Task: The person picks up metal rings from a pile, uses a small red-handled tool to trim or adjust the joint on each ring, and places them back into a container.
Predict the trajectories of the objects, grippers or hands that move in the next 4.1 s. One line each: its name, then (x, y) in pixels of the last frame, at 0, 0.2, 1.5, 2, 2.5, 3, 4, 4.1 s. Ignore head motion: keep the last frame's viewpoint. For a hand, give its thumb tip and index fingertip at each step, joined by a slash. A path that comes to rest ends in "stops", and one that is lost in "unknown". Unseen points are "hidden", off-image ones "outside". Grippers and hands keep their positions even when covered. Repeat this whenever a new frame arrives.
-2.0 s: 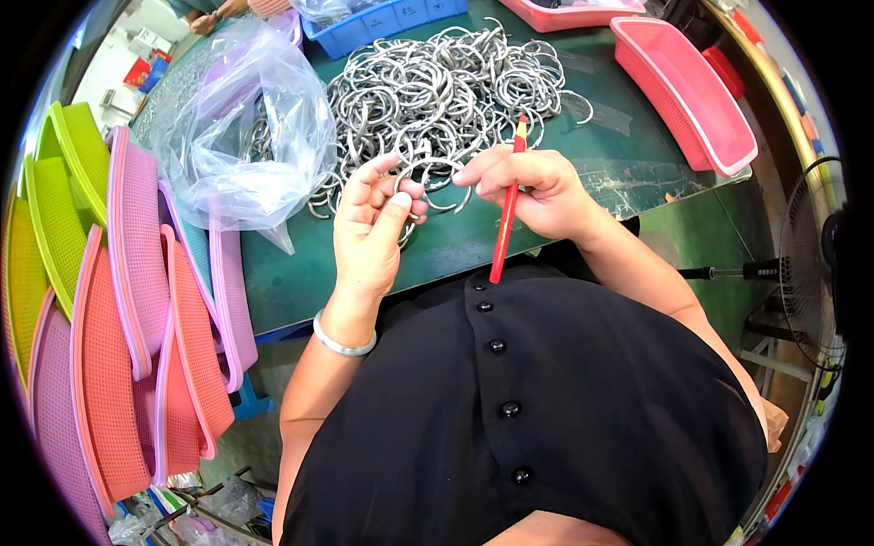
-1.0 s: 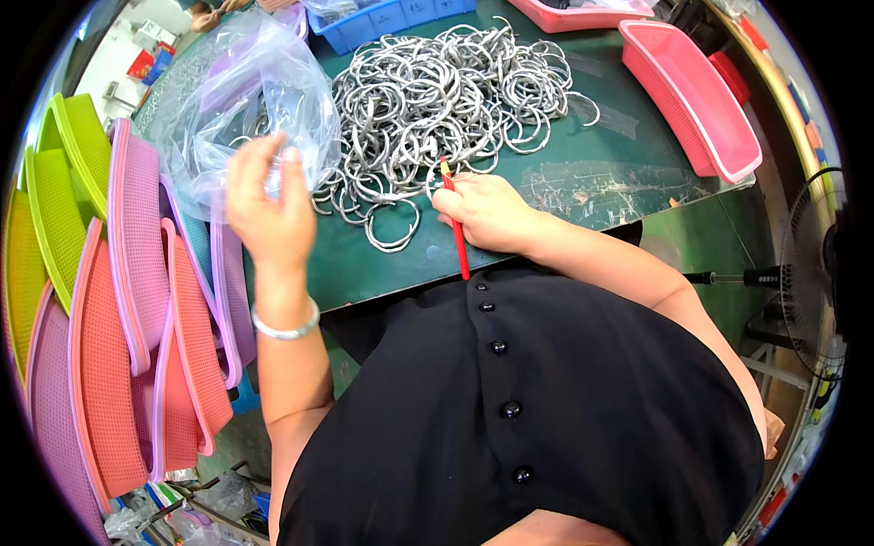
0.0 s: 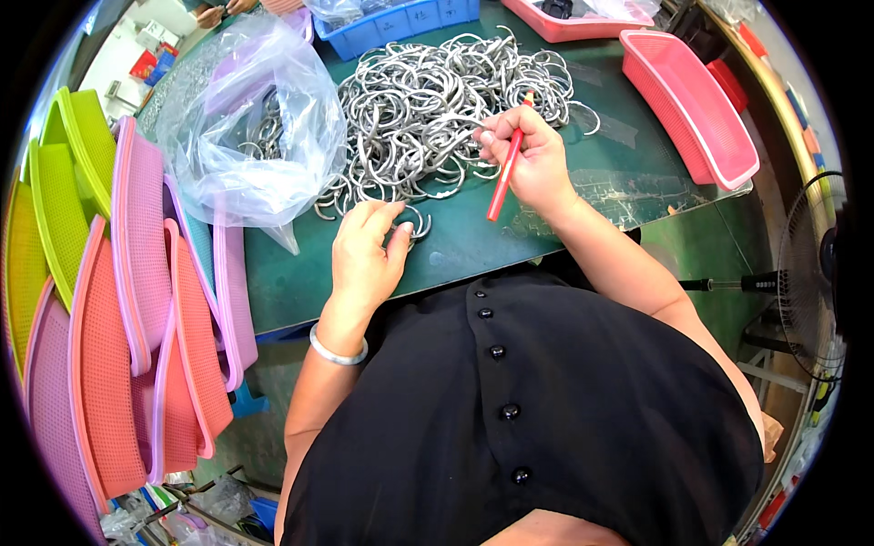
red pencil-like tool with yellow tip: (511, 158) (502, 153) (516, 188) (510, 188) (502, 194) (527, 195) (515, 240) (515, 243)
open silver metal ring: (463, 138) (456, 139) (443, 188) (441, 189) (451, 197) (475, 196) (444, 212) (445, 212)
left hand: (406, 229)/(401, 209) (407, 228)/(402, 208) (400, 196)/(408, 197) (395, 192)/(410, 202) (431, 207)/(431, 206) (462, 232)/(454, 222) (420, 212)/(415, 197) (420, 213)/(413, 194)
right hand: (484, 137)/(498, 139) (472, 133)/(485, 133) (491, 177)/(495, 164) (482, 178)/(481, 167) (477, 193)/(476, 170) (494, 177)/(498, 164) (488, 231)/(490, 232) (488, 238)/(491, 238)

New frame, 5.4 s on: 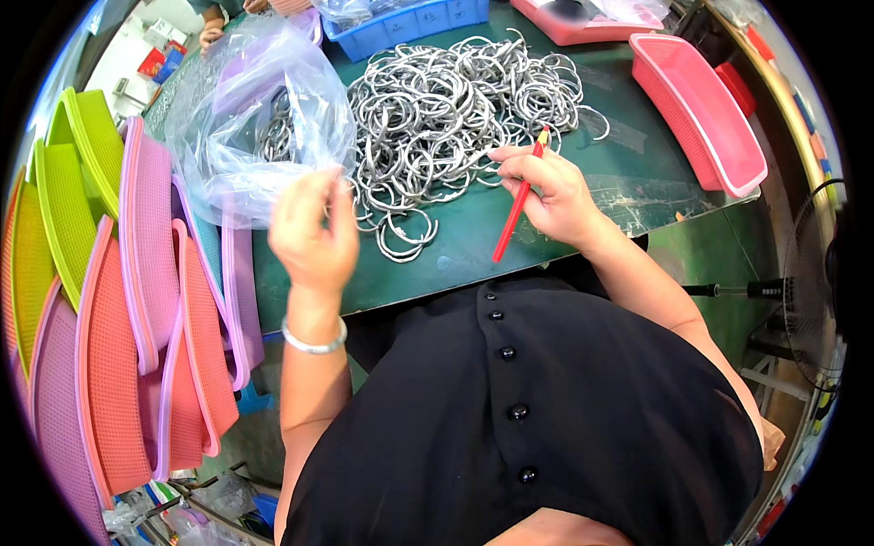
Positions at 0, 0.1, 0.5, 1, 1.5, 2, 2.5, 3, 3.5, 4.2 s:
red pencil-like tool with yellow tip: (522, 194) (518, 189) (494, 164) (507, 152) (510, 131) (515, 137) (524, 109) (512, 106) (507, 118) (519, 177)
left hand: (336, 185)/(336, 171) (386, 213)/(384, 200) (415, 256)/(417, 237) (420, 228)/(424, 217) (424, 232)/(421, 221) (440, 226)/(437, 214) (441, 228)/(437, 215) (437, 227)/(431, 211) (435, 223)/(436, 213) (410, 183)/(428, 182)
right hand: (512, 183)/(507, 172) (511, 184)/(504, 172) (500, 167)/(482, 150) (507, 147)/(497, 139) (511, 123)/(490, 107) (511, 132)/(492, 119) (522, 102)/(501, 77) (506, 98)/(490, 76) (502, 105)/(486, 77) (500, 159)/(495, 139)

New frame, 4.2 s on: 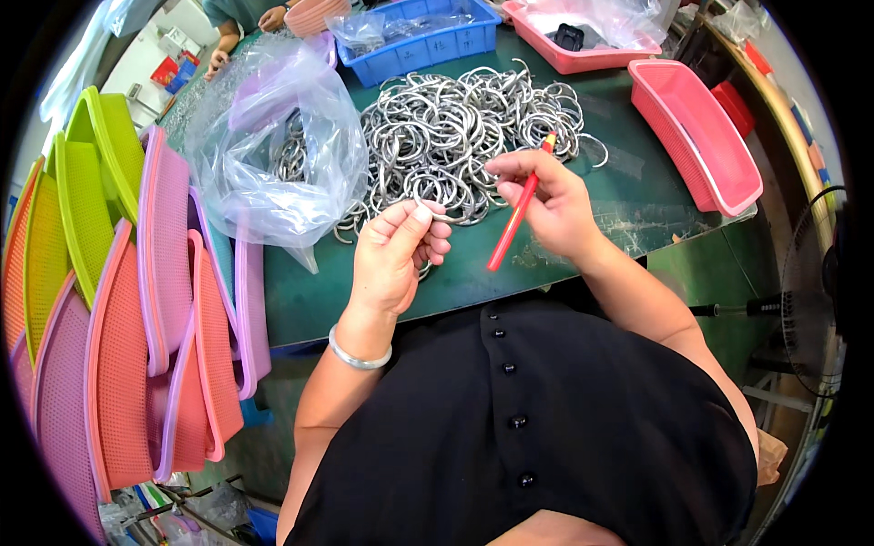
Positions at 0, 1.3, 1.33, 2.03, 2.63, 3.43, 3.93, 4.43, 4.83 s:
red pencil-like tool with yellow tip: (522, 203) (529, 211) (528, 211) (523, 216) (536, 224) (513, 238) (519, 241) (526, 234) (520, 229)
open silver metal ring: (455, 195) (463, 202) (464, 202) (490, 212) (471, 216) (447, 220) (452, 218) (460, 217) (461, 219)
left hand: (420, 208)/(437, 208) (423, 209)/(441, 205) (424, 208)/(441, 205) (474, 243)/(475, 229) (438, 231)/(440, 210) (435, 224)/(449, 212) (423, 214)/(421, 186) (428, 219)/(426, 192) (429, 222)/(429, 204)
right hand: (504, 187)/(499, 168) (501, 193)/(489, 171) (501, 194)/(488, 171) (498, 213)/(496, 173) (510, 208)/(510, 183) (481, 234)/(478, 206) (502, 239)/(500, 232) (508, 227)/(509, 222) (503, 224)/(507, 217)

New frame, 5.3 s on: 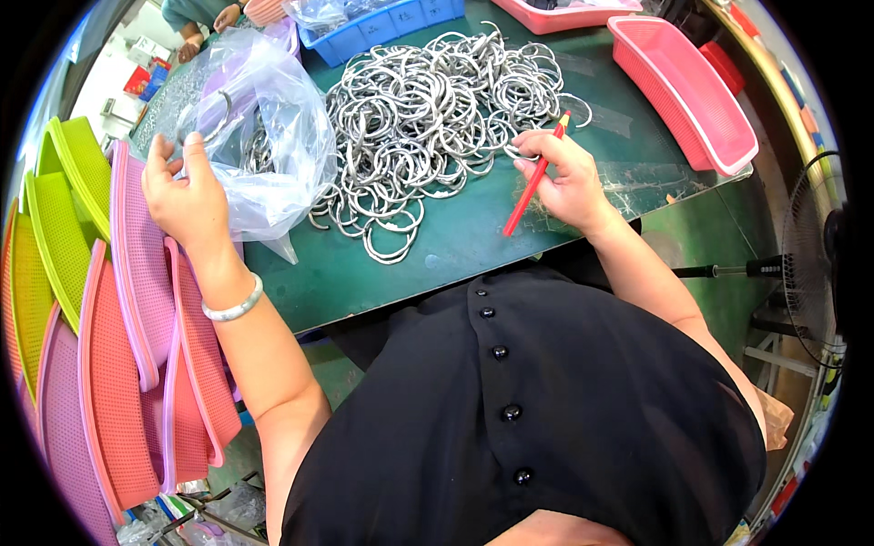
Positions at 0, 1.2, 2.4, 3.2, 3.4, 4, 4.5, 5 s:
red pencil-like tool with yellow tip: (537, 175) (542, 113) (508, 171) (501, 172) (510, 178) (528, 182) (506, 238) (494, 241)
open silver metal ring: (524, 147) (516, 98) (431, 165) (451, 173) (466, 185) (468, 187) (428, 216) (422, 216)
left hand: (196, 139)/(175, 137) (416, 218)/(413, 206) (398, 183)/(416, 176) (437, 205)/(436, 188) (459, 215)/(456, 198) (433, 220)/(438, 199) (426, 206)/(431, 181) (427, 199)/(438, 181)
right hand: (520, 166)/(526, 152) (524, 104)/(518, 82) (479, 151)/(468, 141) (472, 162)/(476, 143) (477, 162)/(481, 148) (493, 167)/(496, 150) (477, 232)/(472, 225) (467, 241)/(457, 234)

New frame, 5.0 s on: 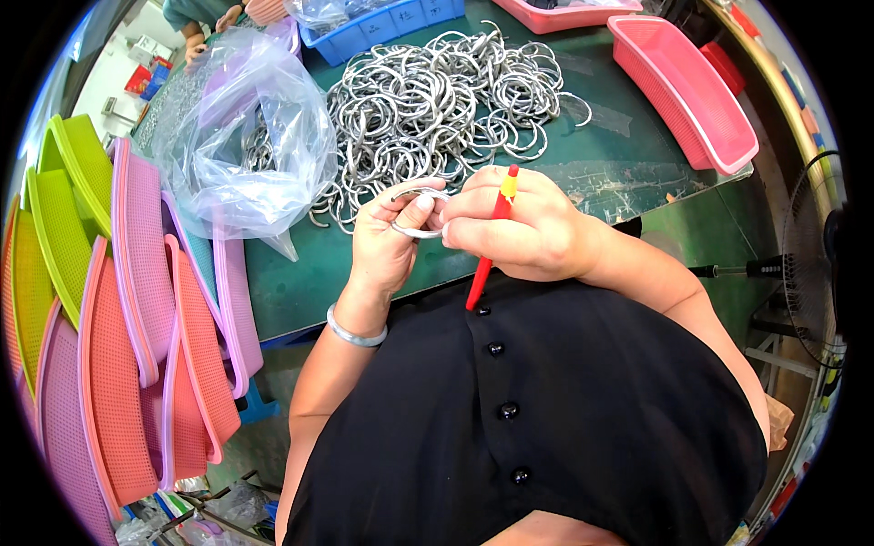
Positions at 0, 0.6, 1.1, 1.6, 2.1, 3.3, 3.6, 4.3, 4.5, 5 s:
red pencil-like tool with yellow tip: (493, 238) (496, 207) (504, 185) (611, 74) (639, 66) outside outside outside outside (585, 36)
open silver metal ring: (421, 213) (430, 184) (452, 184) (589, 58) (616, 58) outside outside outside outside (573, 34)
left hand: (426, 196)/(438, 178) (425, 194)/(442, 198) (433, 201)/(450, 211) (412, 233)/(421, 227) (427, 233)/(434, 227) (412, 260)/(410, 251) (412, 261)/(410, 251) (410, 257)/(408, 248) (410, 257)/(409, 248) (399, 259)/(400, 247)
right hand: (466, 237)/(455, 230) (457, 205)/(463, 185) (476, 171)/(478, 156) (603, 56)/(604, 46) (633, 52)/(630, 44) outside outside outside outside (585, 31)/(575, 18)

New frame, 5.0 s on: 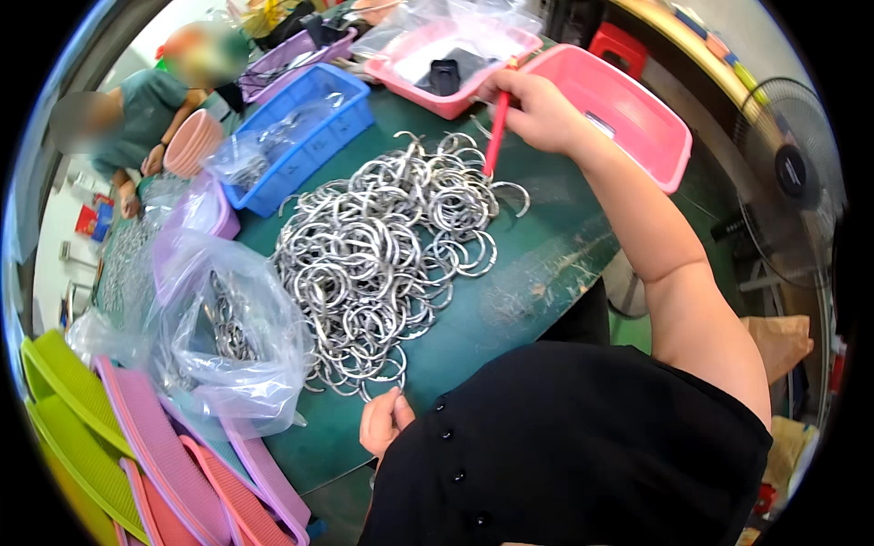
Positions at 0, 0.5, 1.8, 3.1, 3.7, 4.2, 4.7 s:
red pencil-like tool with yellow tip: (501, 116) (596, 186) (520, 167) (454, 274) (465, 302) (469, 302) (470, 290)
open silver metal ring: (489, 119) (585, 190) stops
open silver metal ring: (512, 199) (512, 199) (498, 156) (404, 316) (406, 317) (405, 316) (412, 320)
left hand: (397, 398)/(394, 390) (395, 398)/(394, 389) (405, 380)/(404, 371) (372, 330)/(381, 326) (382, 341)/(391, 329) (373, 340)/(382, 327) (391, 345)/(401, 344)
right hand: (500, 111)/(487, 100) (603, 183)/(595, 170) (523, 153)/(526, 148) (425, 274)/(418, 266) (429, 303)/(424, 300) (432, 307)/(428, 302) (435, 278)/(423, 266)

